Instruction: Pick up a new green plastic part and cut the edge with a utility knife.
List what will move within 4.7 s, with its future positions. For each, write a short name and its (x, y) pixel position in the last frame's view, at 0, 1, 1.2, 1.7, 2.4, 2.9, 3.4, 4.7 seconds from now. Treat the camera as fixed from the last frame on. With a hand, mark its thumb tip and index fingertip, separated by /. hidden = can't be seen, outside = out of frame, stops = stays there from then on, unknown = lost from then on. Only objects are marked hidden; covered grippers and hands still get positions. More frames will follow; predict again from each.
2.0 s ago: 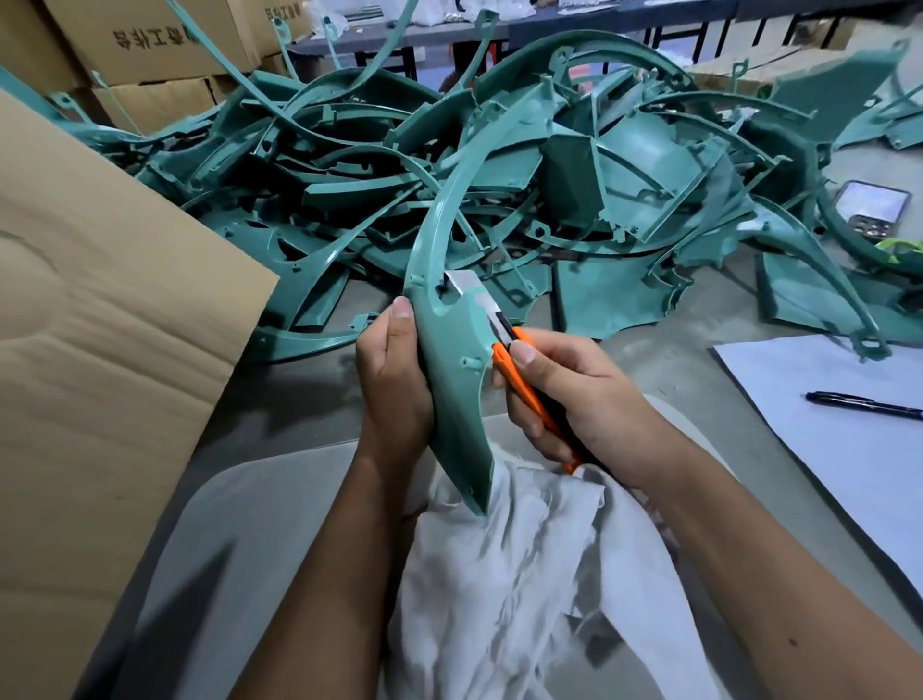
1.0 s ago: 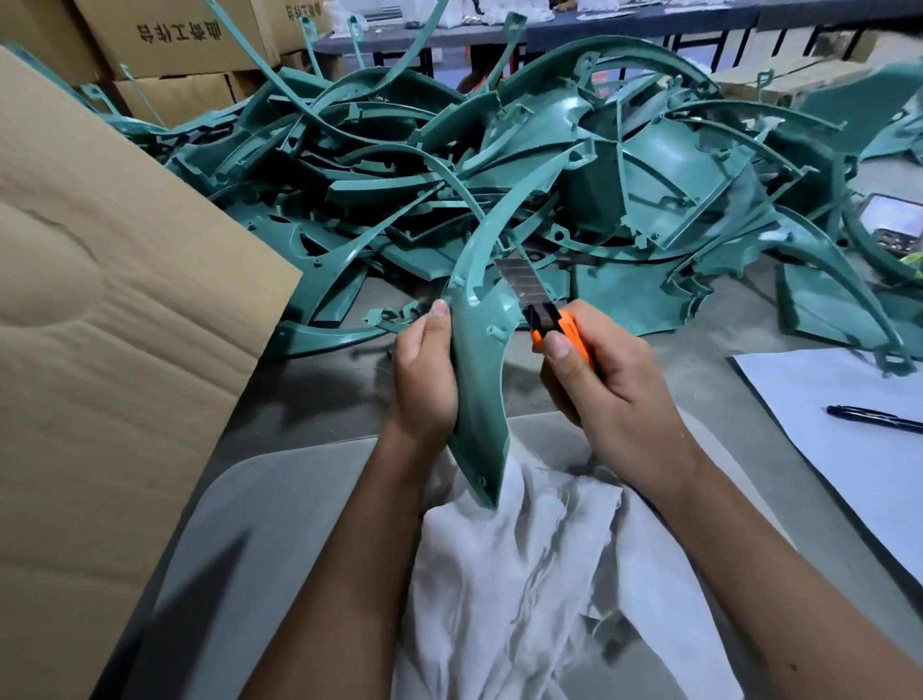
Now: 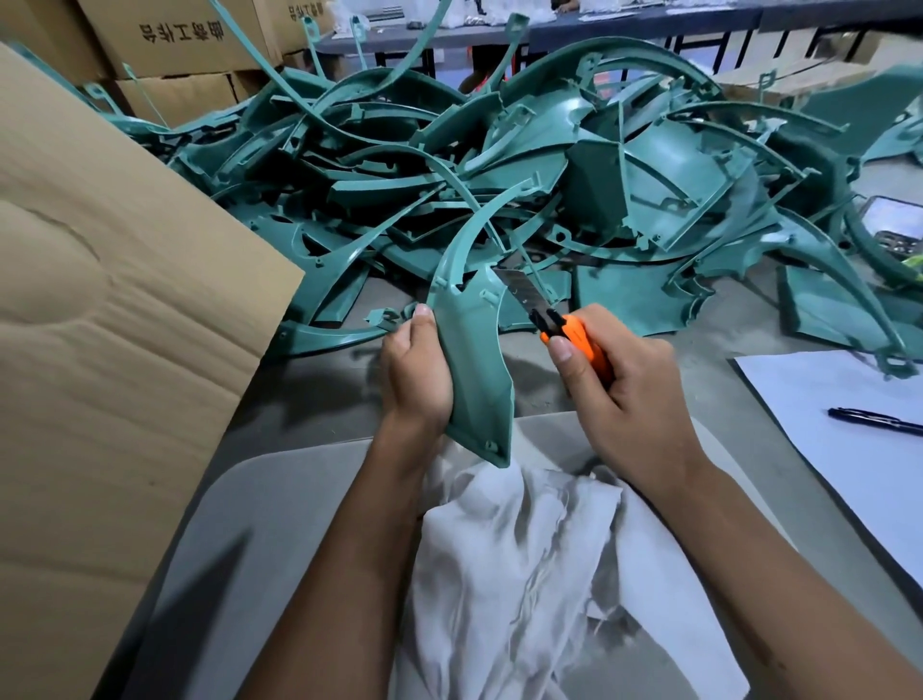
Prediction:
green plastic part with curved arm: (472, 343) (469, 333) (467, 334) (472, 336) (520, 349) (459, 284) (462, 288) (478, 304)
orange utility knife: (570, 335) (566, 353) (581, 374) (565, 355) (693, 288) (606, 347) (586, 374) (588, 376)
left hand: (416, 305)/(447, 345) (393, 291)/(429, 337) (390, 288)/(424, 339) (389, 289)/(420, 341) (457, 283)/(475, 326) (374, 260)/(392, 299) (375, 253)/(405, 299) (410, 265)/(432, 315)
right hand: (560, 330)/(579, 364) (555, 355)/(547, 356) (569, 379)/(549, 373) (554, 360)/(537, 353) (695, 267)/(667, 268) (578, 335)/(592, 371) (554, 367)/(576, 392) (561, 356)/(592, 396)

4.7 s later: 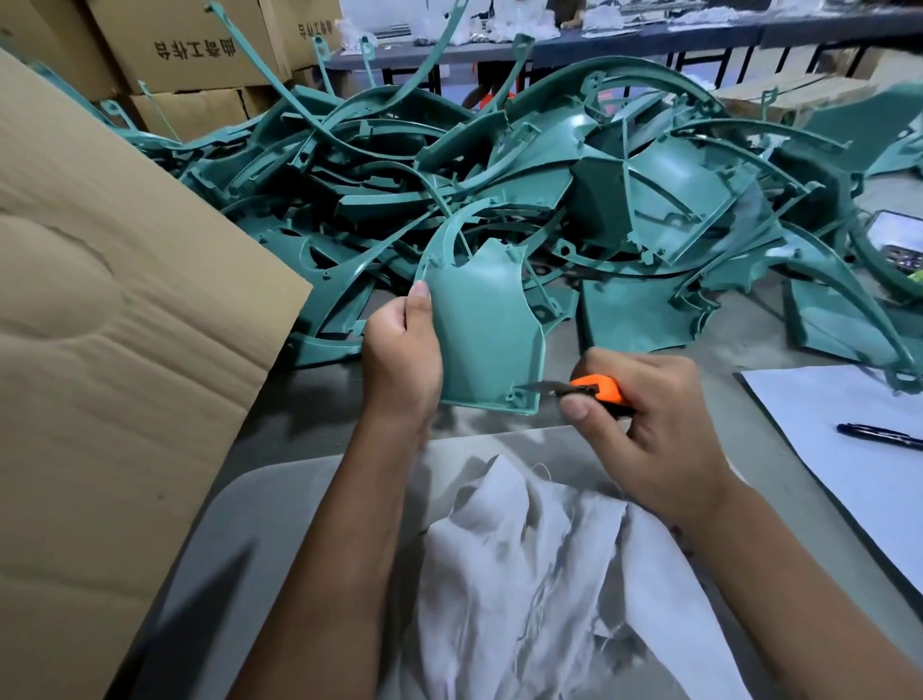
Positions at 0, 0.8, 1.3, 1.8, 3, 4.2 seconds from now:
green plastic part with curved arm: (483, 318) (504, 307) (454, 254) (499, 263) (491, 254) (582, 304)
orange utility knife: (594, 391) (671, 331) (575, 360) (606, 345) (657, 329) (677, 380)
left hand: (416, 279)/(437, 328) (420, 258)/(440, 295) (435, 272)/(411, 256) (469, 281)/(452, 259) (472, 274)/(461, 247) (465, 275)/(533, 325)
right hand: (567, 372)/(598, 411) (647, 304)/(667, 376) (557, 354)/(577, 385) (588, 335)/(615, 379) (639, 315)/(663, 366) (647, 328)/(648, 337)

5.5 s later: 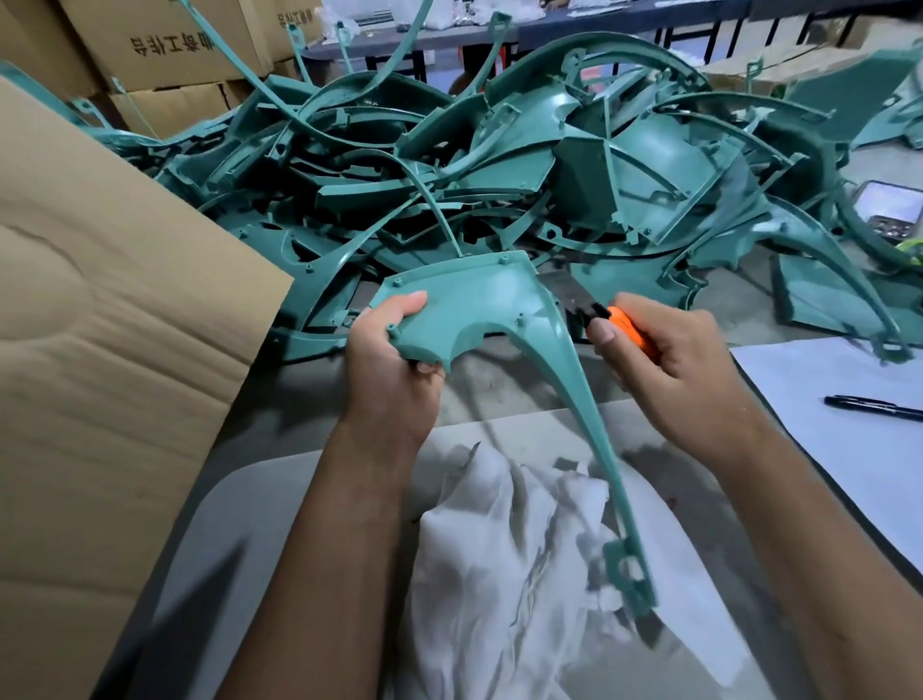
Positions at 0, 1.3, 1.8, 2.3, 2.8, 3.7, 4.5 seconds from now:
green plastic part with curved arm: (473, 300) (455, 311) (450, 305) (449, 280) (467, 277) (491, 287) (518, 292)
orange utility knife: (620, 326) (576, 337) (606, 367) (660, 373) (586, 367) (609, 291) (617, 291)
left hand: (428, 299)/(424, 306) (419, 323)/(424, 327) (409, 320)/(410, 316) (403, 315)/(411, 307) (432, 294)/(448, 298) (465, 303)/(468, 311) (493, 321)/(504, 327)
right hand: (596, 319)/(630, 362) (570, 350)/(548, 342) (611, 387)/(577, 364) (656, 401)/(626, 380) (574, 381)/(549, 347) (604, 300)/(603, 259) (607, 299)/(605, 257)

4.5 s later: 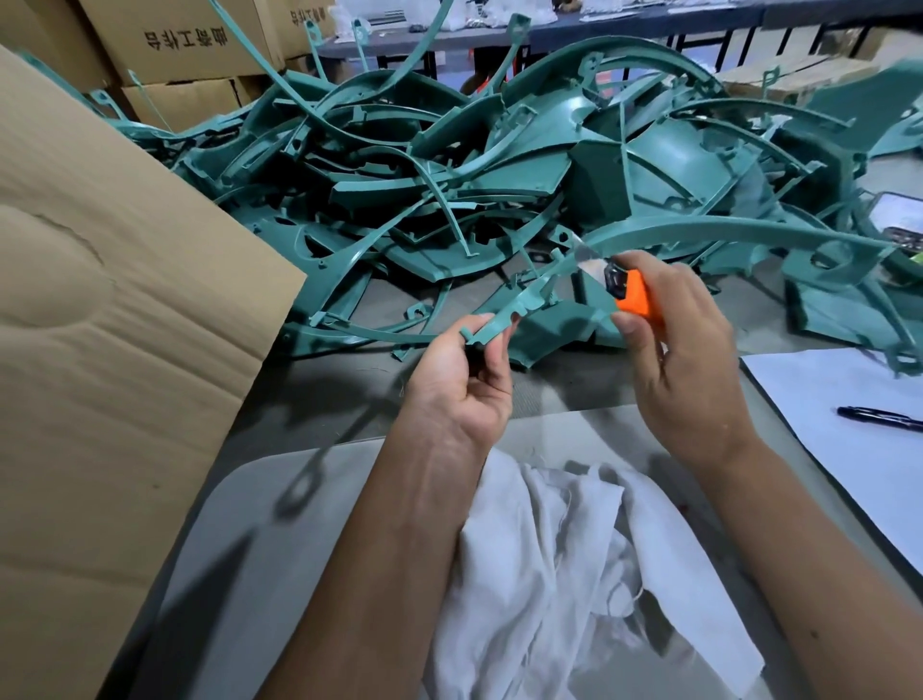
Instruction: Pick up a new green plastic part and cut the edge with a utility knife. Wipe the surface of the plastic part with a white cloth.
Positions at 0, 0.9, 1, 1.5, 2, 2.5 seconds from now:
green plastic part with curved arm: (531, 292) (512, 288) (504, 291) (513, 289) (496, 280) (491, 282)
orange utility knife: (632, 293) (595, 315) (600, 311) (604, 309) (612, 321) (733, 382)
left hand: (503, 320)/(515, 327) (491, 300)/(497, 310) (487, 300)/(490, 311) (494, 300)/(503, 311) (479, 291)/(487, 299) (489, 291)/(490, 293)
right hand: (621, 301)/(619, 258) (594, 319)/(579, 300) (600, 315)/(583, 291) (601, 313)/(590, 291) (602, 328)/(586, 304) (563, 412)/(555, 383)

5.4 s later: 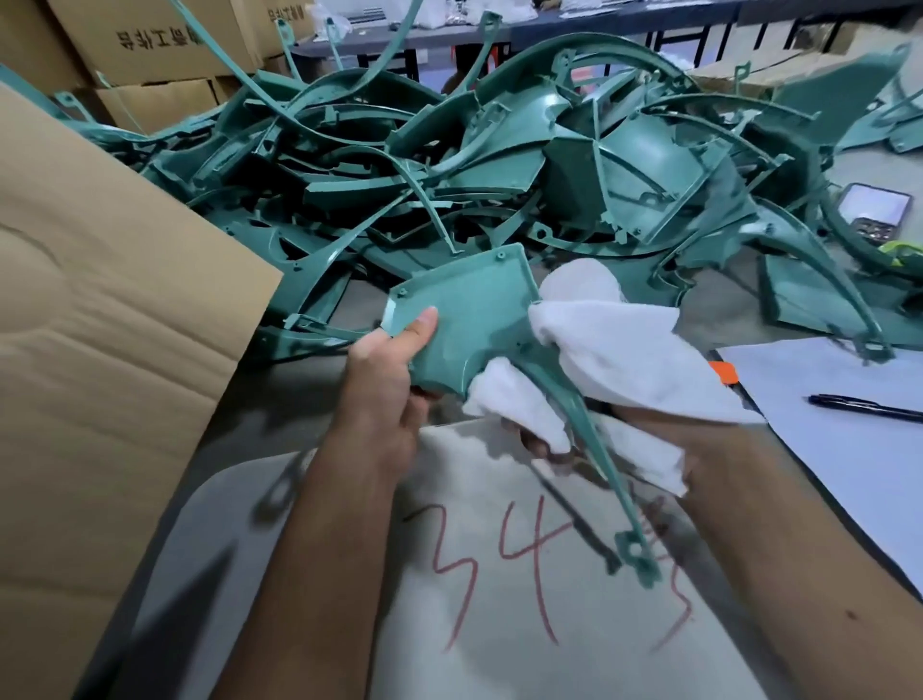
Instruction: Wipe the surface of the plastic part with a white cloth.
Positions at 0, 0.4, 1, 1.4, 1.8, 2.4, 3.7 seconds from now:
green plastic part with curved arm: (469, 310) (408, 294) (333, 287) (442, 286) (552, 230) (541, 304) (541, 260)
white cloth: hidden (525, 364) (637, 361) (583, 336) (641, 305) (620, 355) (590, 360)
left hand: (435, 316)/(435, 322) (384, 308)/(372, 310) (312, 305)/(317, 290) (399, 269)/(400, 259) (633, 354)/(605, 367) (555, 353)/(571, 368) (486, 291)/(488, 287)

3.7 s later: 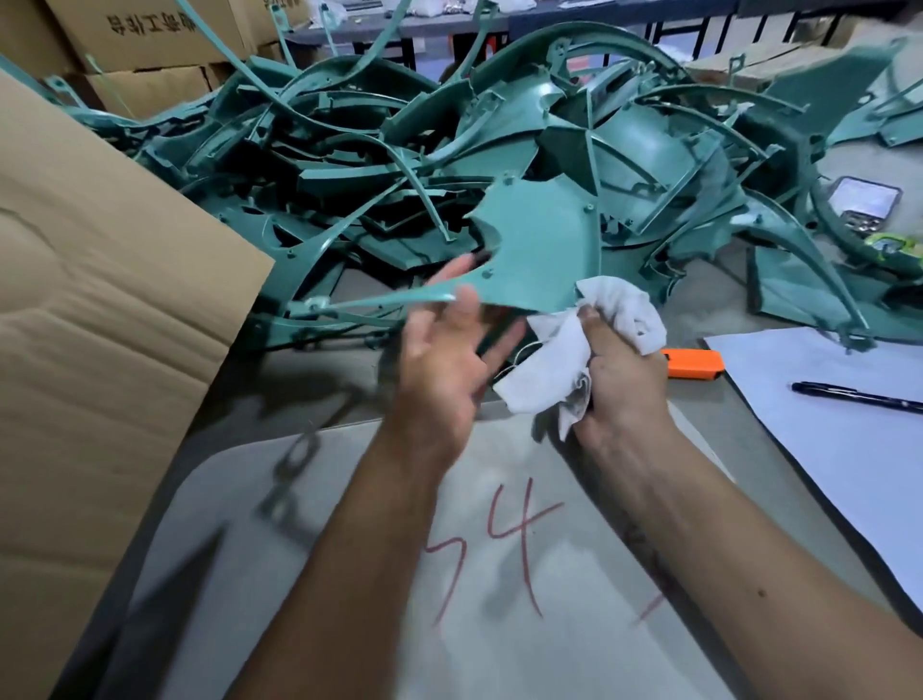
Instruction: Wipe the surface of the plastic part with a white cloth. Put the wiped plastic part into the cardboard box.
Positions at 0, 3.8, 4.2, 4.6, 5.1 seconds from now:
green plastic part with curved arm: (534, 248) outside outside outside hidden
white cloth: (580, 346) (526, 412) stops
green plastic part with curved arm: (498, 302) (498, 302) (508, 301) (516, 300) (523, 299)
right hand: (578, 313)/(570, 320) outside outside unknown

